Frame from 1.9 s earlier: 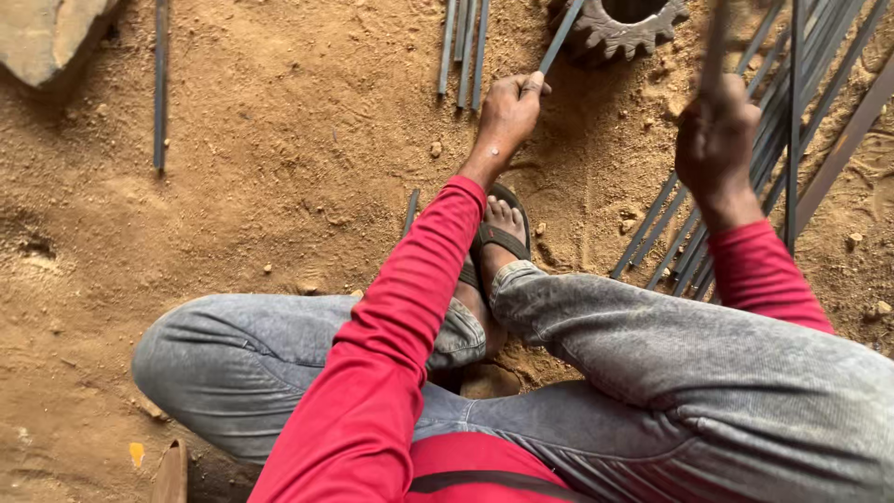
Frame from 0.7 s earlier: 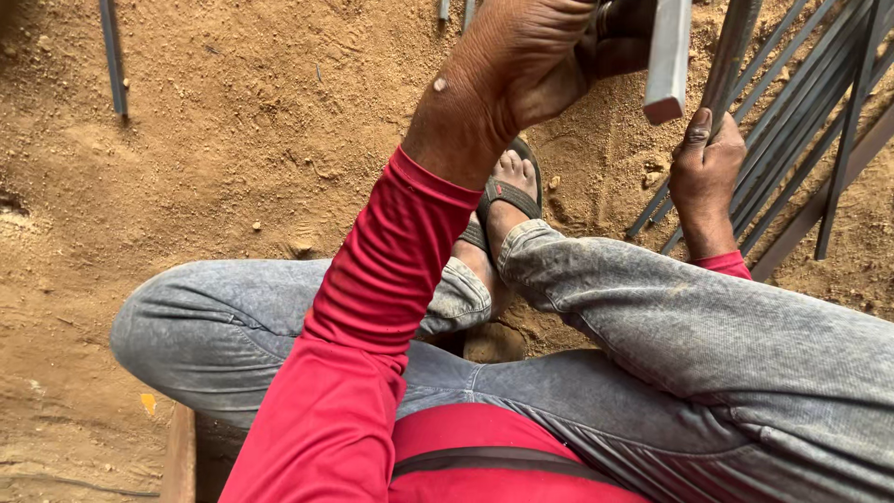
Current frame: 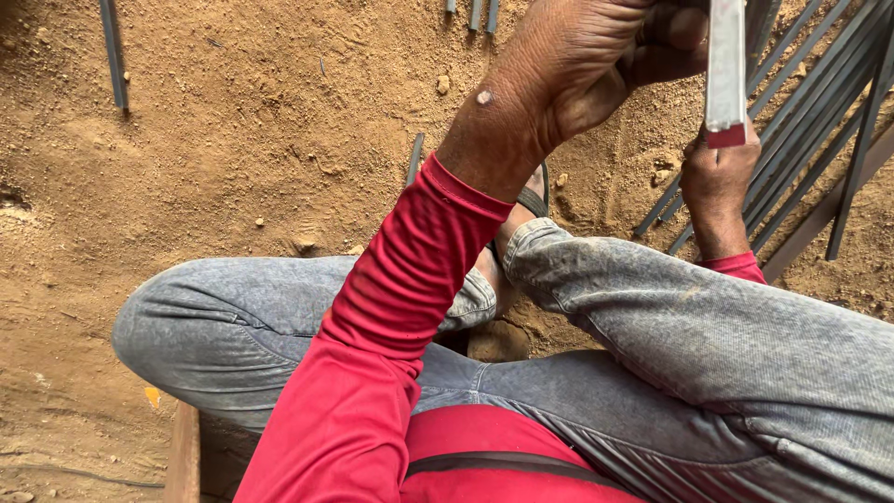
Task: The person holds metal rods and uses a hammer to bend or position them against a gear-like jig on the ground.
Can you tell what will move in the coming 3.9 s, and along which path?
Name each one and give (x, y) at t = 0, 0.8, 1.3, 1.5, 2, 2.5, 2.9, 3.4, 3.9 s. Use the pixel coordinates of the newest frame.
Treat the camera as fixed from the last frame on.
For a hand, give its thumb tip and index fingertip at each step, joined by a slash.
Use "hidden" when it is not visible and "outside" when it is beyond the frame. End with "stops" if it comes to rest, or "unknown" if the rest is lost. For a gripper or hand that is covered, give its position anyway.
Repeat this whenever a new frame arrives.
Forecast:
metal-handled hammer: (756, 35) outside outside outside (750, 18) (750, 31) (751, 37) (750, 27) outside
square steel rod: (726, 63) outside outside outside outside outside outside outside outside
left hand: outside/(690, 12) outside (544, 9)/(558, 43) (550, 5)/(567, 38) outside outside outside (608, 25)/(637, 26) outside/(593, 9)
right hand: (717, 110)/(701, 135) (731, 47)/(732, 75) (741, 5)/(734, 38) (723, 73)/(711, 85) (706, 110)/(710, 132) (705, 107)/(706, 134) (707, 107)/(708, 133) (711, 110)/(710, 134) (866, 87)/(834, 102)

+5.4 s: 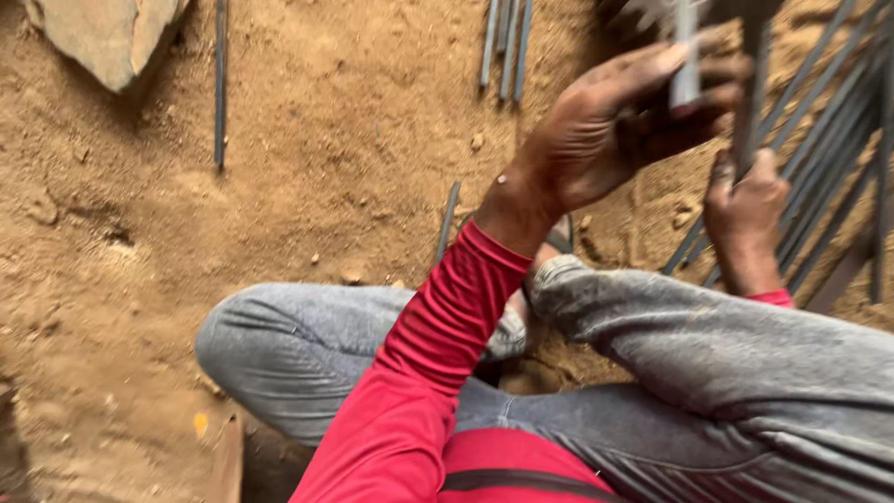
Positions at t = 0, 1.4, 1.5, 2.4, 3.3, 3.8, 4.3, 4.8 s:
metal-handled hammer: (751, 77) (893, 102) (820, 56) (730, 70) (731, 159) (732, 133) (730, 123) (768, 90)
square steel rod: (684, 49) (633, 3) outside (625, 31) (694, 71) (680, 65) (685, 57) (625, 36)
left hand: (659, 54)/(706, 43) (627, 6)/(630, 45) (625, 5)/(625, 47) (590, 93)/(602, 111) (660, 44)/(717, 59) (667, 36)/(699, 55) (683, 21)/(668, 59) (599, 75)/(604, 92)
right hand: (727, 152)/(736, 171) (778, 148)/(767, 157) (738, 123)/(746, 137) (715, 162)/(724, 171) (710, 164)/(714, 186) (710, 167)/(715, 190) (710, 163)/(713, 190) (738, 171)/(735, 184)

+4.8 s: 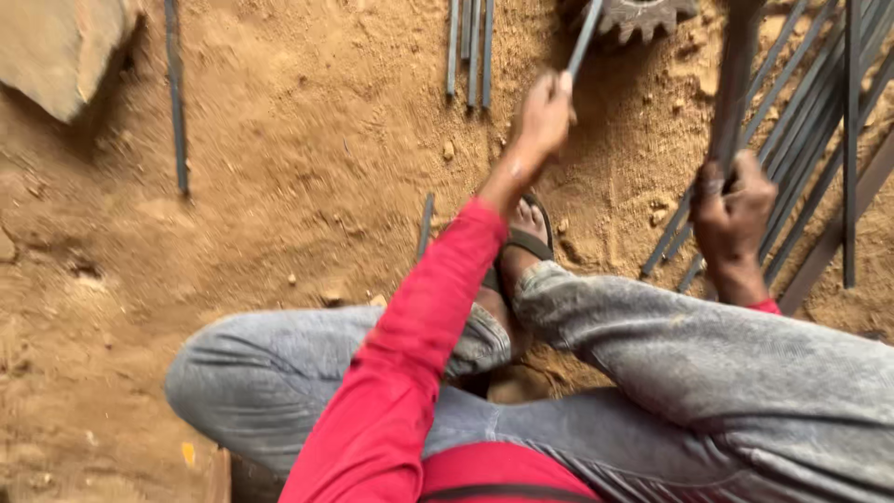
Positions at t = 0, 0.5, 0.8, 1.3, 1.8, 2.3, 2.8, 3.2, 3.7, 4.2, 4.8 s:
metal-handled hammer: (732, 84) (667, 39) (691, 74) (686, 67) (684, 75) (682, 74) (773, 39) outside outside outside (710, 27)
square steel rod: (583, 42) (573, 31) (472, 48) (153, 44) stops
square steel rod: (453, 47) (453, 47) (453, 47) (453, 47) (453, 47) (490, 49) (561, 52) (554, 43) (557, 40) (567, 33) outside
left hand: (566, 74)/(572, 91) (559, 49)/(566, 72) (479, 83)/(479, 98) (433, 76)/(420, 66) (465, 69)/(445, 51) (491, 8)/outside (513, 142)/(520, 143) (510, 129)/(517, 141) (507, 138)/(505, 123) (494, 153)/(496, 118) outside
right hand: (708, 166)/(707, 178) (686, 109)/(692, 121) (675, 171)/(671, 167) (663, 160)/(668, 172) (663, 162)/(666, 172) (665, 166)/(665, 167) (735, 127)/(730, 143) (721, 36)/(723, 53) (724, 33)/(724, 38) outside/(756, 29) (700, 120)/(700, 134)

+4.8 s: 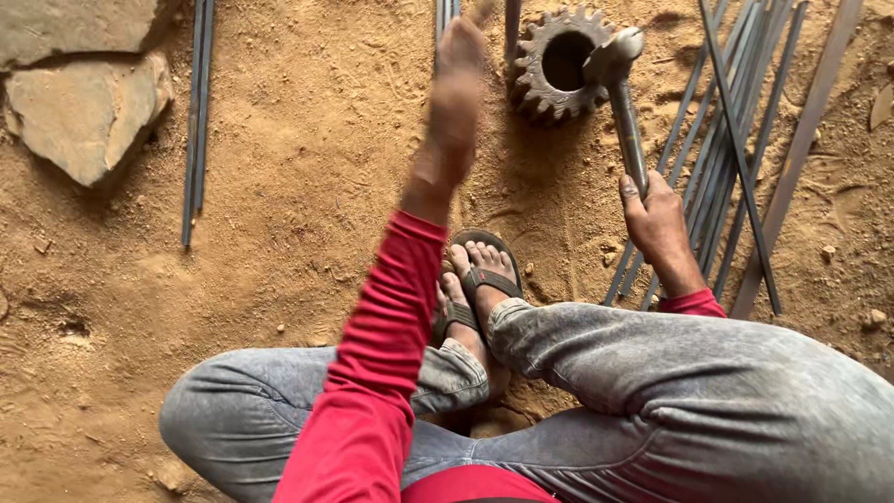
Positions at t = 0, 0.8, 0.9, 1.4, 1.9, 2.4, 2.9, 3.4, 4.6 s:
metal-handled hammer: (624, 112) (731, 82) (722, 80) (753, 53) (710, 64) (697, 45) (626, 41) (644, 114) (723, 143)
square steel rod: (482, 11) (518, 118) (518, 118) (516, 107) (514, 111) (512, 107) (510, 106) (549, 129) (554, 114)
left hand: (456, 34)/outside (475, 210)/(473, 224) (480, 206)/(477, 218) (471, 219)/(467, 194) (460, 211)/(458, 183) (458, 209)/(455, 184) (453, 212)/(447, 189) (548, 150)/(560, 151) (549, 131)/(553, 147)
right hand: (628, 180)/(631, 191) (695, 148)/(680, 155) (680, 110)/(664, 136) (713, 97)/(698, 101) (689, 115)/(680, 132) (691, 56)/(674, 71) (650, 81)/(659, 112) (646, 191)/(657, 203) (688, 184)/(680, 191)

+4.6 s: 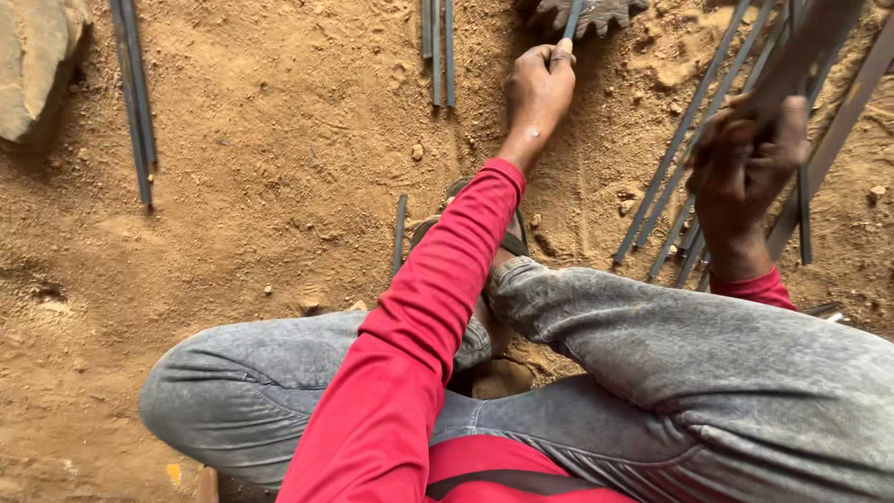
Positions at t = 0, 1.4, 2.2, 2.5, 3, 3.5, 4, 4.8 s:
metal-handled hammer: (796, 63) (675, 95) (796, 54) (749, 25) (676, 42) (688, 107) (688, 100) (717, 50)
square steel rod: (573, 21) (634, 91) (574, 16) (574, 15) (571, 42) (648, 77) (651, 94) (580, 23)
left hand: (565, 45)/(569, 66) (588, 33)/(621, 35) (565, 34)/(568, 65) (560, 54)/(560, 80) (557, 51)/(575, 77) (609, 31)/(660, 29) (612, 46)/(648, 57) (569, 24)/(581, 50)
right hand: (742, 119)/(727, 125) (655, 131)/(663, 148) (694, 106)/(687, 131) (718, 101)/(710, 117) (667, 121)/(668, 143) (666, 123)/(666, 142) (665, 128)/(668, 146) (701, 89)/(697, 112)

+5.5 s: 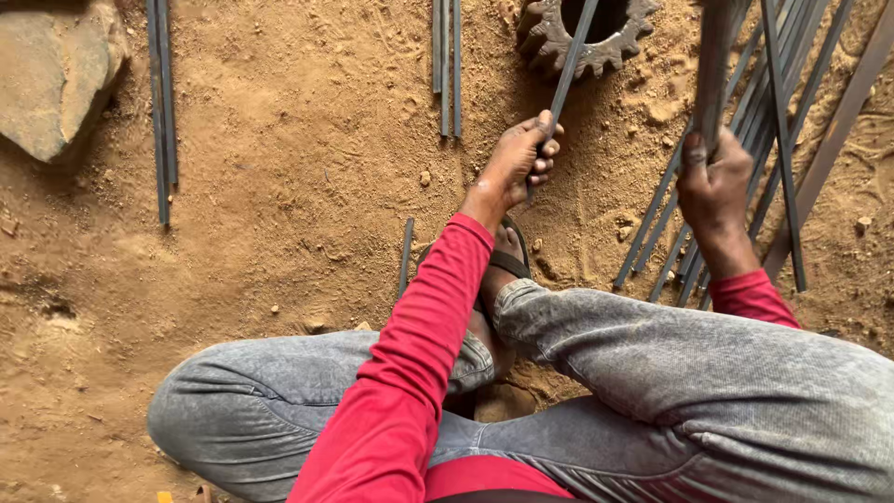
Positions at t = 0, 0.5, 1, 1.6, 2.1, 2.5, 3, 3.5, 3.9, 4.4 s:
metal-handled hammer: (712, 67) (676, 110) (685, 151) (772, 93) (747, 59) (741, 37) (668, 83) (673, 112) (673, 124) (687, 107)
square steel rod: (568, 70) (614, 124) (633, 141) (562, 89) (561, 109) (565, 98) (604, 100) (651, 117) (636, 110) (570, 66)
left hand: (548, 111)/(559, 131) (587, 85)/(618, 76) (586, 88)/(630, 94) (545, 138)/(554, 134) (529, 196)/(526, 212) (527, 205)/(540, 210) (594, 151)/(603, 125) (616, 104)/(663, 121) (601, 90)/(644, 109) (561, 82)/(563, 115)
right hand: (692, 134)/(689, 159) (668, 154)/(670, 177) (674, 162)/(664, 172) (732, 129)/(716, 150) (731, 88)/(719, 116) (725, 62)/(722, 97) (671, 158)/(672, 177) (658, 162)/(667, 166) (664, 158)/(668, 173) (682, 156)/(675, 177)

